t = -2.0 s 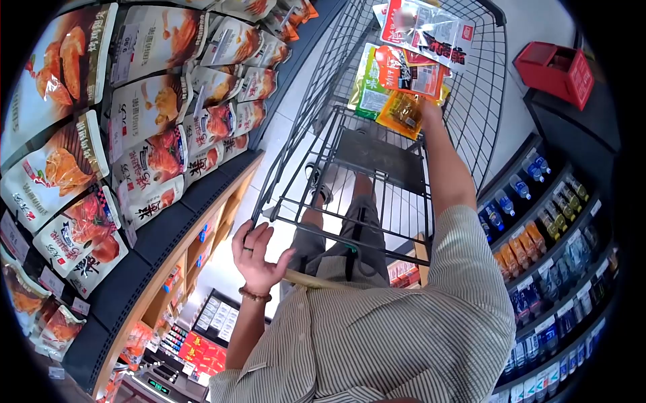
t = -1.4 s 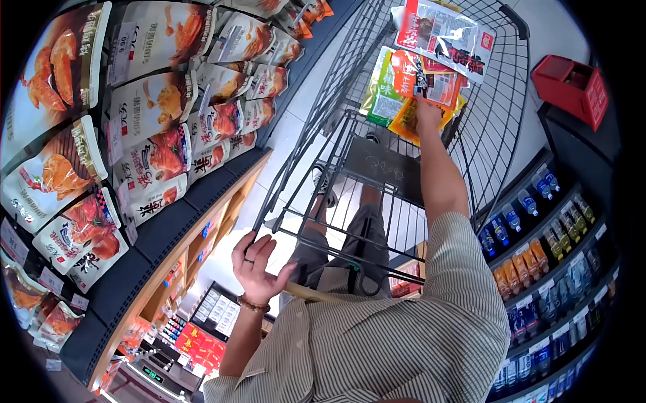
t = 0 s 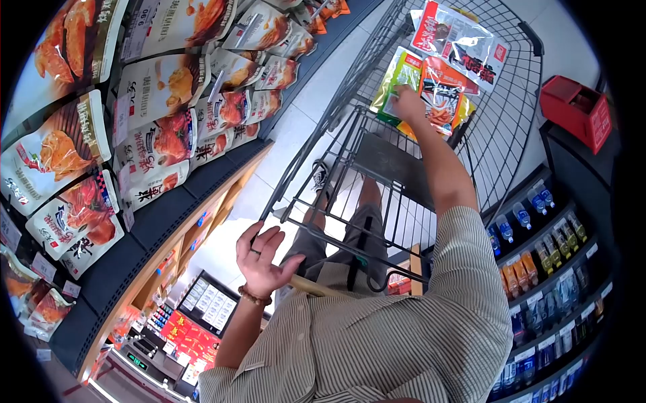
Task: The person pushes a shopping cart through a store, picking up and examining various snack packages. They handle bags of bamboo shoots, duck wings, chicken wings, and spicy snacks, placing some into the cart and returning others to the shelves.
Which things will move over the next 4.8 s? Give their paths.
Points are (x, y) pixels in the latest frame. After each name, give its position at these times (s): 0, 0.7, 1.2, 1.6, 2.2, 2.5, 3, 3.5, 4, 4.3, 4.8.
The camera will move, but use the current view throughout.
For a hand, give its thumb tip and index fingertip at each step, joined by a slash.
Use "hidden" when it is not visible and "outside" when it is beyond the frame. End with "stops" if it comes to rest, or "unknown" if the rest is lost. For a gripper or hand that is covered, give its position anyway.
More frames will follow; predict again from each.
wire shopping cart: (404, 146) (410, 143) (419, 144) (422, 139) (448, 158) (448, 158) (448, 158) (447, 156) (452, 163) (460, 148) (496, 105)
green and yellow snack bag: (400, 89) (420, 92) (430, 112) (487, 214) (283, 357) (271, 341) (340, 343) (328, 295) (336, 271) (355, 260) (429, 210)
left hand: (302, 254)/(280, 237) (300, 254)/(279, 238) (299, 252)/(277, 237) (306, 264)/(287, 246) (292, 361)/(295, 345) (247, 344)/(242, 330) (330, 333)/(332, 312) (327, 292)/(322, 282) (335, 271)/(324, 263) (353, 260)/(335, 249) (426, 225)/(422, 207)
right hand: (396, 96)/(397, 87) (413, 117)/(413, 116) (457, 115)/(459, 106) (495, 248)/(491, 230) (335, 339)/(320, 334) (334, 326)/(330, 309) (372, 342)/(376, 327) (419, 310)/(431, 289) (425, 318)/(434, 306) (438, 309)/(448, 297) (495, 269)/(502, 257)

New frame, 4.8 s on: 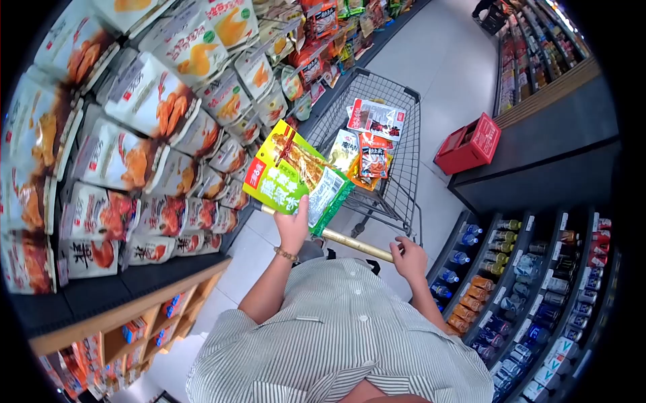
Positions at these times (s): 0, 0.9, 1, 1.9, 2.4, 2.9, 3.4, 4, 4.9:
wire shopping cart: (365, 171) (401, 116) (405, 111) (427, 82) (433, 66) (433, 51) (434, 42) (440, 34) (441, 24)
green and yellow snack bag: (297, 180) (356, 91) (360, 84) (396, 44) (404, 30) (415, 18) (418, 12) (418, 5) outside
left hand: (306, 198)/(305, 196) (354, 108)/(346, 110) (359, 101)/(351, 103) (397, 54)/(392, 55) (406, 37)/(401, 41) (415, 23)/(411, 25) (419, 17)/(414, 19) (421, 9)/(415, 14) outside
right hand: (392, 246)/(397, 241) (434, 174)/(439, 173) (438, 166)/(443, 165) (465, 111)/(470, 110) (467, 89)/(471, 91) (468, 69)/(470, 71) (469, 55)/(472, 57) (472, 43)/(474, 45) (470, 30)/(472, 33)

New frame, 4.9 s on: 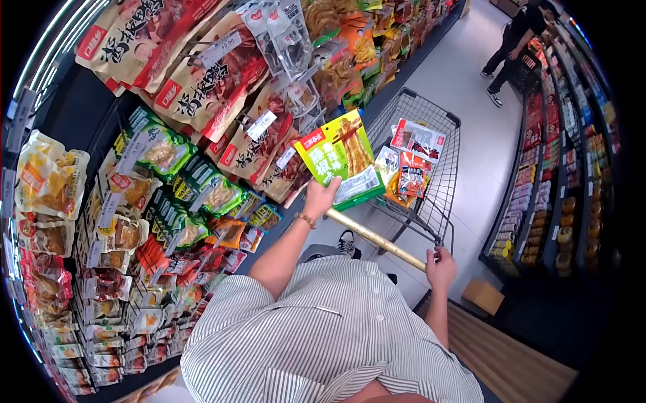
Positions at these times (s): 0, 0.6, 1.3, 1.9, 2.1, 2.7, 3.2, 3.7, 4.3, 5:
wire shopping cart: (406, 176) (424, 153) (440, 156) (446, 157) (443, 161) (443, 155) (450, 151) (455, 149) (453, 134) (444, 107)
green and yellow snack bag: (340, 161) (358, 135) (360, 242) (336, 240) (370, 231) (389, 229) (401, 212) (386, 207) (388, 180) (394, 112)
left hand: (339, 181)/(338, 179) (364, 156)/(360, 148) (356, 267)/(364, 237) (349, 256)/(342, 241) (382, 248)/(368, 233) (398, 244)/(385, 228) (410, 230)/(398, 216) (385, 229)/(392, 217) (391, 207)/(396, 196) (397, 127)/(396, 118)
right hand: (430, 254)/(436, 253) (451, 225)/(453, 224) (461, 210)/(459, 211) (461, 208)/(459, 207) (459, 214)/(455, 210) (453, 217)/(451, 211) (456, 215)/(455, 207) (457, 208)/(461, 210) (459, 190)/(463, 189) (460, 161)/(467, 166)

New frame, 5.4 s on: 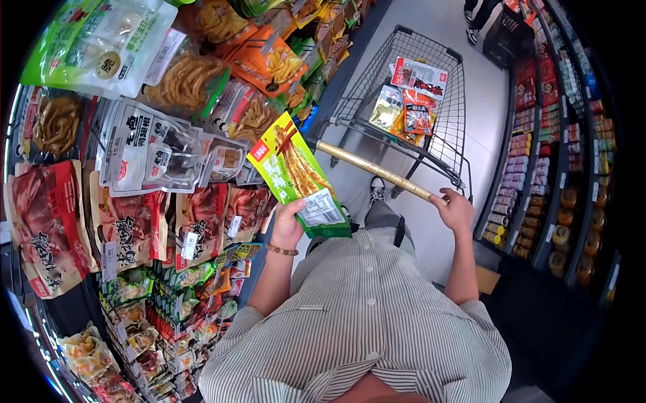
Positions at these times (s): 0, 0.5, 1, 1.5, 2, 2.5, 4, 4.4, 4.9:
wire shopping cart: (406, 114) (425, 81) (443, 62) (449, 52) (445, 44) (433, 24) outside outside outside
green and yellow snack bag: (299, 176) (306, 125) (353, 77) (363, 64) (371, 48) (372, 9) outside outside outside
left hand: (301, 203)/(303, 181) (314, 149)/(304, 136) (360, 103)/(343, 92) (368, 88)/(351, 79) (372, 67)/(359, 64) (374, 24)/(370, 25) outside outside outside
right hand: (431, 199)/(443, 194) (440, 156)/(446, 150) (449, 124)/(454, 122) (451, 104)/(459, 116) (449, 90)/(457, 101) (450, 66)/(460, 80) outside outside outside

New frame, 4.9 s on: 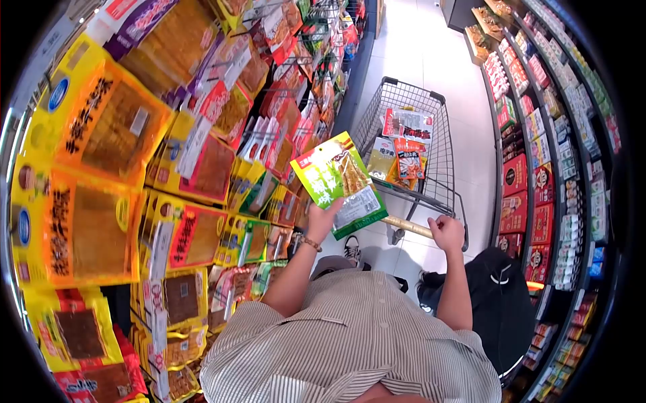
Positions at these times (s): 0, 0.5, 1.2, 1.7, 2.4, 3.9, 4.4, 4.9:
wire shopping cart: (402, 159) (419, 107) (431, 63) (417, 50) (402, 45) (411, 38) (421, 28) (420, 21)
green and yellow snack bag: (339, 184) (377, 122) (402, 79) (361, 21) outside outside stops
left hand: (341, 202)/(338, 197) (380, 131)/(375, 131) (405, 83)/(401, 85) (370, 23)/(364, 26) outside (347, 6)/(330, 4) (382, 39)/(373, 38) (381, 29)/(374, 27)
right hand: (429, 221)/(437, 229) (453, 156)/(459, 164) (453, 95)/(458, 101) (453, 78)/(459, 82) (451, 69)/(456, 72) (448, 59)/(453, 62) (441, 51)/(445, 55) (446, 42)/(451, 46)

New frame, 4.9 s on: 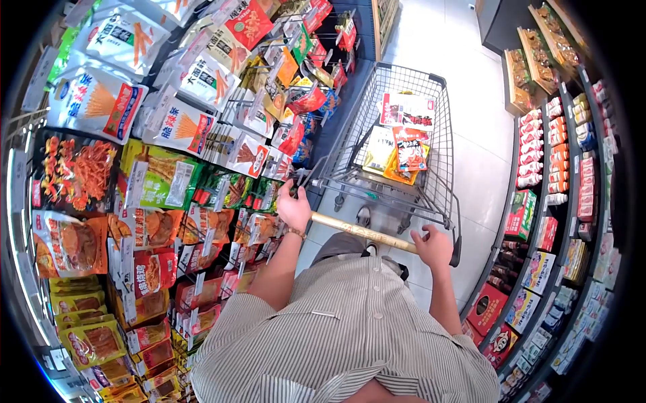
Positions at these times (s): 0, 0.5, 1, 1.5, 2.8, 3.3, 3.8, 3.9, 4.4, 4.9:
wire shopping cart: (392, 156) (406, 106) (415, 76) (426, 65) (411, 59) (408, 57) (408, 49) (411, 45) (424, 71) (434, 58)
orange snack bag: (411, 150) (411, 150) (411, 150) (411, 150) (428, 90) (427, 75) (427, 75) (427, 75) hidden hidden
white and gold konjac snack bag: (380, 150) (380, 150) (380, 150) (380, 150) (380, 150) (402, 80) (406, 68) (403, 55) (420, 12) (419, 45)
left hand: (301, 190)/(291, 183) (327, 132)/(317, 125) (375, 96)/(367, 78) (391, 90)/(381, 80) (390, 81)/(379, 76) (393, 81)/(382, 76) (393, 76)/(383, 71) (394, 74)/(383, 69) (400, 70)/(388, 65) (426, 80)/(420, 75)
right hand: (413, 236)/(426, 232) (430, 184)/(440, 183) (440, 131)/(445, 130) (410, 97)/(418, 101) (405, 98)/(412, 96) (390, 89)/(398, 94) (401, 84)/(403, 88) (407, 75)/(406, 78) (447, 36)/(436, 33) (448, 76)/(439, 73)

